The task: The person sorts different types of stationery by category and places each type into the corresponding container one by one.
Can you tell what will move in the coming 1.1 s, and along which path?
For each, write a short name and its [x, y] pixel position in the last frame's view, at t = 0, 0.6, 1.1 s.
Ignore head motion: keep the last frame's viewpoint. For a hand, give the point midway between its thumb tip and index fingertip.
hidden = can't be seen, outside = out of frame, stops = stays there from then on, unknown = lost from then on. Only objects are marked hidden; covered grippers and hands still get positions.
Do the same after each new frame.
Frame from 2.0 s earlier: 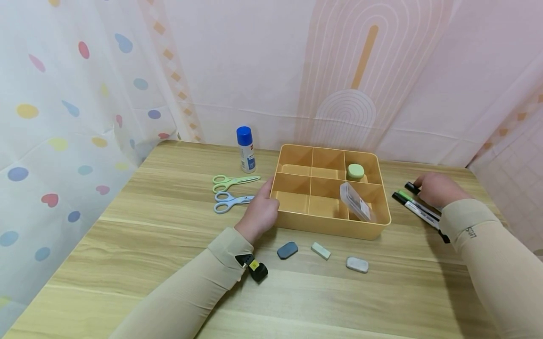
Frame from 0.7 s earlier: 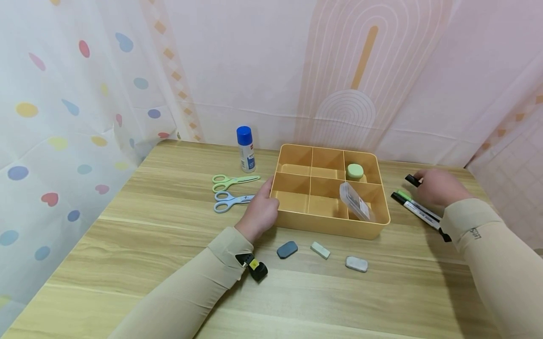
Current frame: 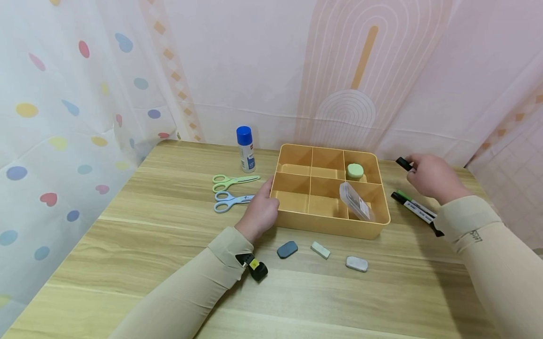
white marker with black cap: [408, 167] [392, 159] [382, 158]
right hand: [394, 168] [377, 161] [367, 160]

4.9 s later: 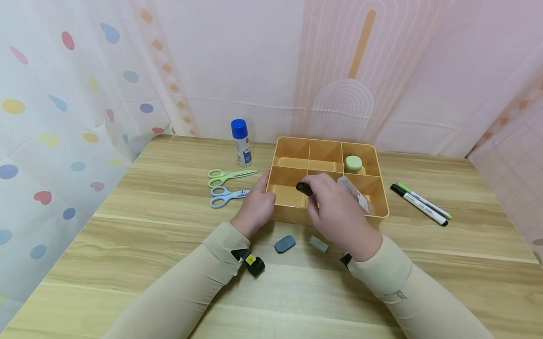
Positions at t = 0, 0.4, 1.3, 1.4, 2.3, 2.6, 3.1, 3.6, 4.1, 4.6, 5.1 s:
white marker with black cap: [307, 190] [306, 192] [307, 194] [307, 194] [307, 196] [307, 196] [306, 196] [307, 200] [308, 200] [313, 203] [313, 203]
right hand: [293, 190] [295, 193] [295, 196] [295, 196] [294, 198] [294, 197] [293, 197] [292, 198] [293, 195] [299, 185] [331, 166]

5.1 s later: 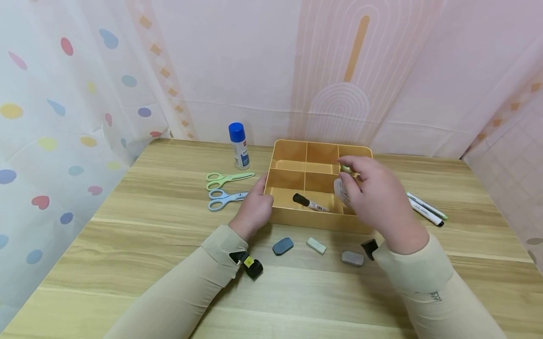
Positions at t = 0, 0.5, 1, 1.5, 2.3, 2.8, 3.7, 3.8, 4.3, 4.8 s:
white marker with black cap: [423, 211] [423, 211] [423, 211] [423, 211] [423, 211] [395, 194] [394, 196] stops
right hand: [327, 168] [364, 158] [385, 166] [386, 177] [391, 189] [392, 192] [389, 195] [389, 196] stops

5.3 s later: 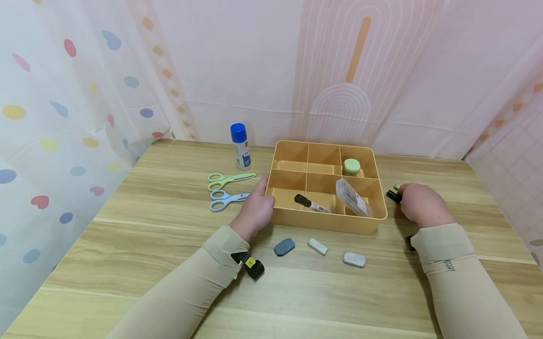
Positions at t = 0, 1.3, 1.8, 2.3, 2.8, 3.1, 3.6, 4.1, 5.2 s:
white marker with black cap: [395, 197] [399, 182] [400, 176] [400, 168] [397, 160] [393, 159] [381, 160] [364, 164] [333, 183]
right hand: [391, 201] [389, 183] [388, 176] [386, 168] [383, 161] [377, 158] [365, 159] [350, 161] [321, 180]

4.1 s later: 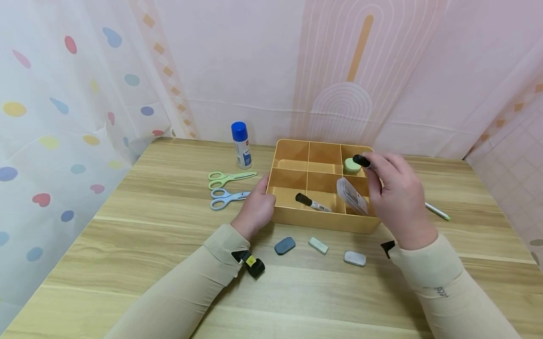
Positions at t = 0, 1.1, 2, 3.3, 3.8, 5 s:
white marker with black cap: [366, 163] [335, 182] [311, 205] [306, 202] stops
right hand: [351, 160] [322, 179] [300, 199] stops

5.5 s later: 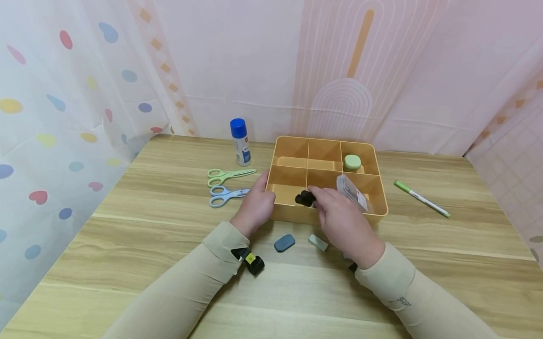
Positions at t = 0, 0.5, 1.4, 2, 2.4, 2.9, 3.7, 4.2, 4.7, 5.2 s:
right hand: [298, 196] [298, 196] [299, 194] [299, 192] [302, 191] [323, 175] [365, 157] [374, 158] [376, 164] [382, 171]

